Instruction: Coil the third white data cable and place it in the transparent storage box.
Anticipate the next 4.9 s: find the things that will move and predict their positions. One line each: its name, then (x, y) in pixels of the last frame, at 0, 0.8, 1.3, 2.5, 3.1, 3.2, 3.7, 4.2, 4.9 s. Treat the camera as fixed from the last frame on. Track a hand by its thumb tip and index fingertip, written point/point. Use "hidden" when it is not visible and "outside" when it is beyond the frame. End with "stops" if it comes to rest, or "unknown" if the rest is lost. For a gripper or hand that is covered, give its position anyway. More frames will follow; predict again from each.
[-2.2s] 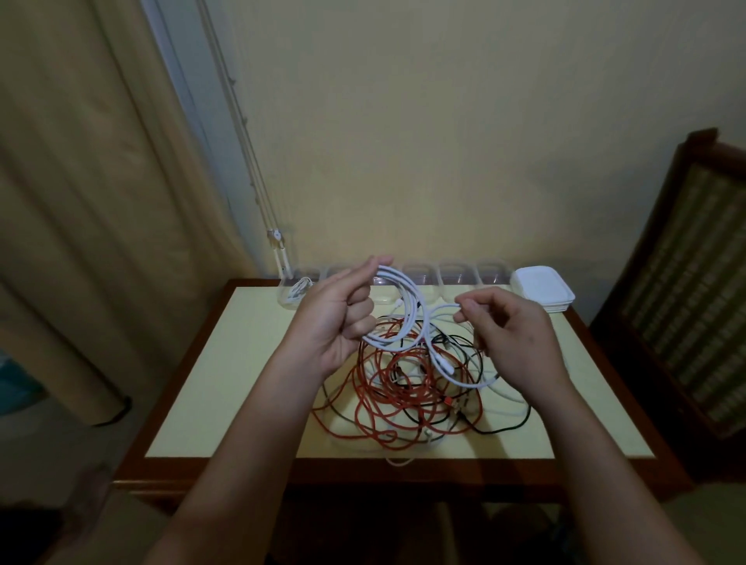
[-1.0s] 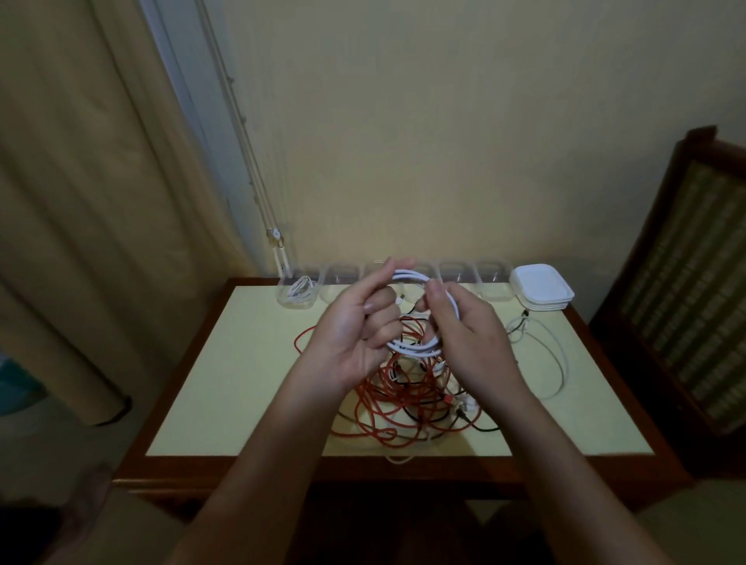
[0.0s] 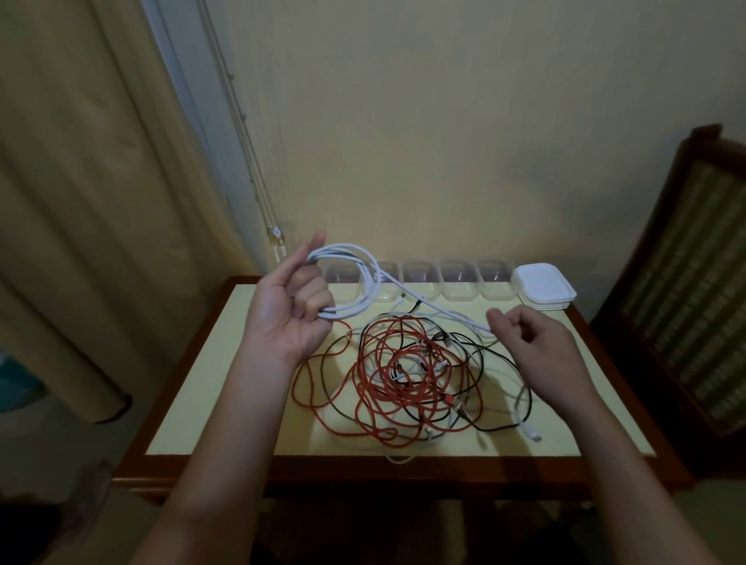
white data cable: (352, 283) (409, 324) (425, 355) (414, 349) (412, 339) (417, 337) (419, 330) (416, 340) (419, 331)
left hand: (312, 246)/(328, 239) (399, 299)/(403, 277) (425, 314)/(438, 312) (409, 299)/(426, 295) (393, 291)/(411, 295) (399, 290)/(418, 294) (396, 282)/(418, 281) (403, 290)/(417, 291) (402, 283)/(418, 287)
right hand: (489, 313)/(509, 344) (447, 311)/(459, 336) (442, 313)/(440, 317) (424, 321)/(405, 323) (467, 327)/(465, 342) (477, 319)/(472, 327) (459, 318)/(452, 309) (431, 337)/(431, 338) (423, 348)/(428, 327)

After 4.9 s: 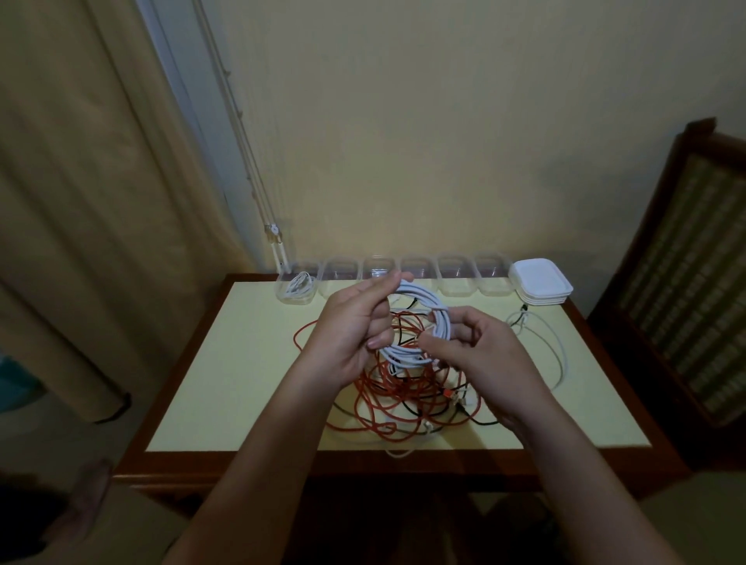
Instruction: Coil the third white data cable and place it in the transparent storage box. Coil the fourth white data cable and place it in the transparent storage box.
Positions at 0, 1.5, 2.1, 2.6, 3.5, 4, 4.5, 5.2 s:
white data cable: (416, 325) (420, 322) (399, 326) (401, 321) (344, 274) (333, 282) (336, 279) (340, 279)
left hand: (399, 277)/(415, 281) (397, 321)/(396, 308) (383, 328)/(396, 307) (331, 312)/(341, 322) (291, 335)/(284, 322) stops
right hand: (420, 341)/(425, 321) (441, 327)/(446, 301) (430, 338)/(425, 310) (423, 324)/(424, 306) (352, 259)/(347, 254) (331, 267)/(337, 275) (332, 280)/(334, 268) (324, 284)/(333, 290)

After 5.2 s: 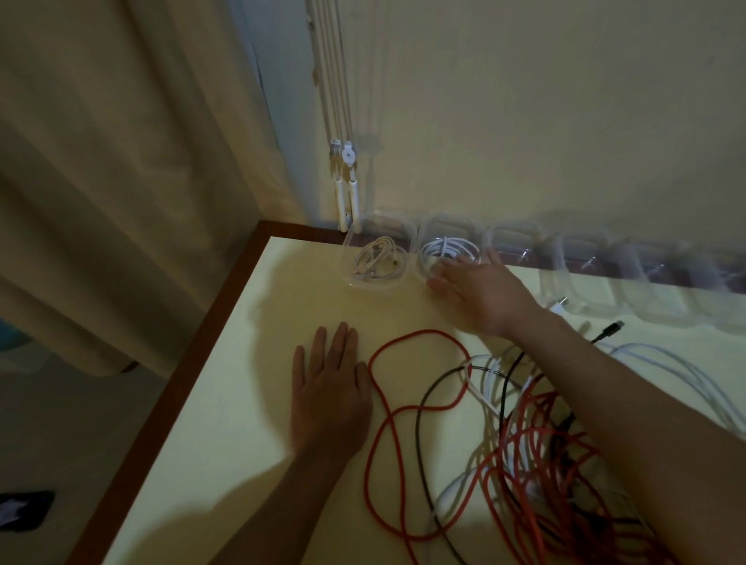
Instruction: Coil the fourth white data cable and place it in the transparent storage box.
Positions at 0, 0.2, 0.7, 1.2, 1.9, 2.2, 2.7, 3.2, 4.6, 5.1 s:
white data cable: hidden hidden hidden (507, 426) outside hidden hidden outside hidden outside
left hand: (362, 364)/(351, 327) (360, 364)/(349, 330) (426, 393)/(392, 369) (494, 441)/(500, 410) outside unknown
right hand: (434, 278)/(440, 282) (483, 313)/(482, 280) outside/(705, 533) outside/(700, 501) outside (707, 459)/(657, 420) outside outside unknown

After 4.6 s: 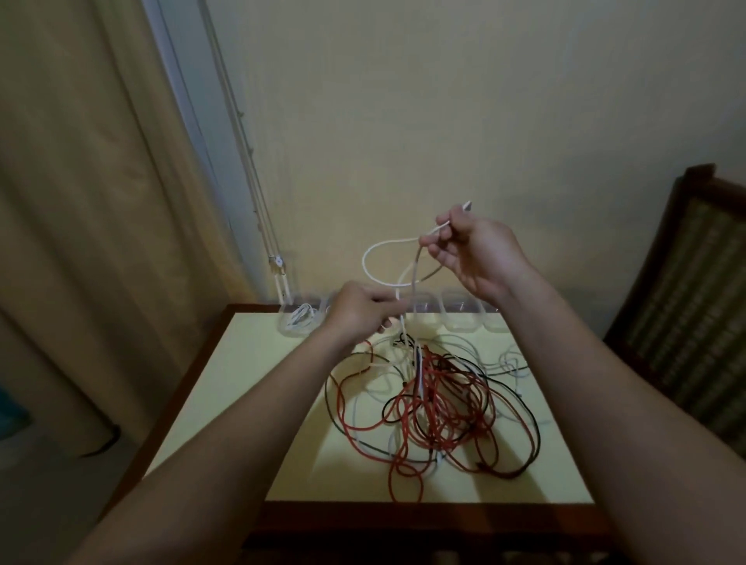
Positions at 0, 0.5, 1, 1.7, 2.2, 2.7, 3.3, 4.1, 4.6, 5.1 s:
white data cable: (406, 274) (422, 294) (423, 247) (428, 304) (456, 273) (446, 279) (444, 374) (445, 382) (439, 385) (350, 315)
left hand: (408, 305)/(406, 306) (427, 307)/(418, 317) (418, 213)/(416, 226) (409, 237)/(409, 247) (442, 250)/(442, 263) (359, 251)/(374, 246) (422, 315)/(420, 286) (423, 317)/(455, 322) (427, 326)/(450, 329) (303, 302)/(315, 275)
right hand: (453, 212)/(438, 221) (452, 245)/(452, 251) (416, 313)/(410, 312) (455, 316)/(445, 326) (456, 260)/(447, 276) (506, 301)/(503, 318) (465, 369)/(464, 387) (457, 332)/(460, 367) (458, 336)/(457, 366) (508, 360)/(515, 368)

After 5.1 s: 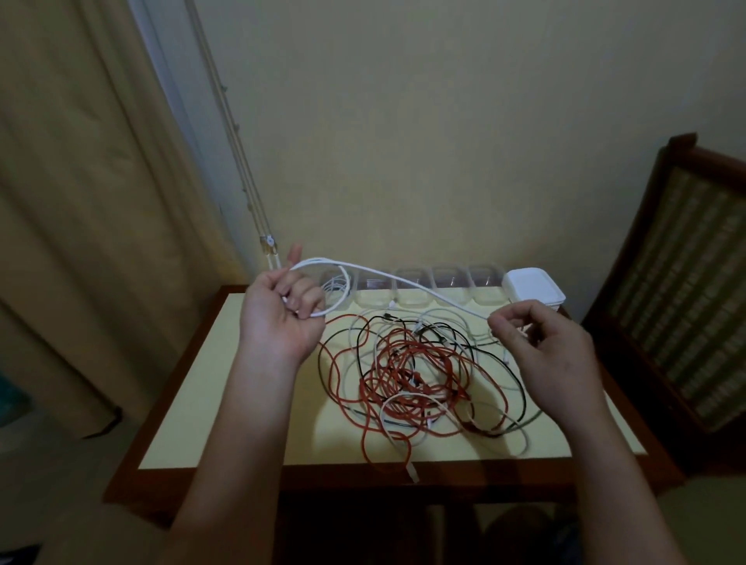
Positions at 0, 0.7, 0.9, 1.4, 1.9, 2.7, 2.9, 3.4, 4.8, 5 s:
white data cable: (340, 283) (431, 343) (438, 348) (441, 348) (410, 331) (360, 295) (400, 325) (430, 345) (306, 288) (302, 289)
left hand: (295, 272)/(305, 246) (421, 323)/(442, 317) (429, 296)/(457, 300) (426, 295)/(458, 298) (386, 283)/(408, 285) (326, 272)/(341, 257) (375, 287)/(393, 274) (425, 295)/(451, 297) (278, 258)/(286, 243) (271, 265)/(277, 241)
right hand: (490, 321)/(496, 328) (454, 310)/(459, 345) (458, 302)/(447, 320) (462, 300)/(439, 344) (445, 313)/(440, 344) (456, 331)/(458, 350) (434, 329)/(441, 359) (446, 297)/(434, 304) (481, 319)/(487, 329) (490, 326)/(493, 332)

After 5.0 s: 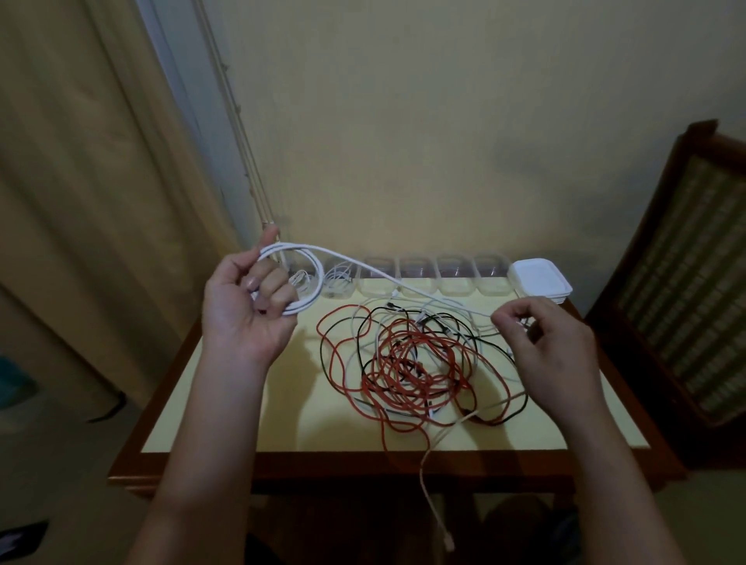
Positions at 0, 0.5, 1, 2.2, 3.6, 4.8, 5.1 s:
white data cable: (304, 276) (393, 316) (433, 331) (306, 263) (433, 341) (397, 311) (417, 328)
left hand: (272, 251)/(279, 227) (381, 279)/(390, 258) (419, 273)/(450, 279) (271, 232)/(285, 220) (434, 284)/(454, 285) (368, 265)/(384, 262) (392, 283)/(405, 282)
right hand: (497, 317)/(500, 324) (441, 319)/(441, 341) (472, 279)/(430, 314) (482, 297)/(485, 309) (457, 287)/(438, 309) (446, 358)/(448, 360) (475, 320)/(480, 323)

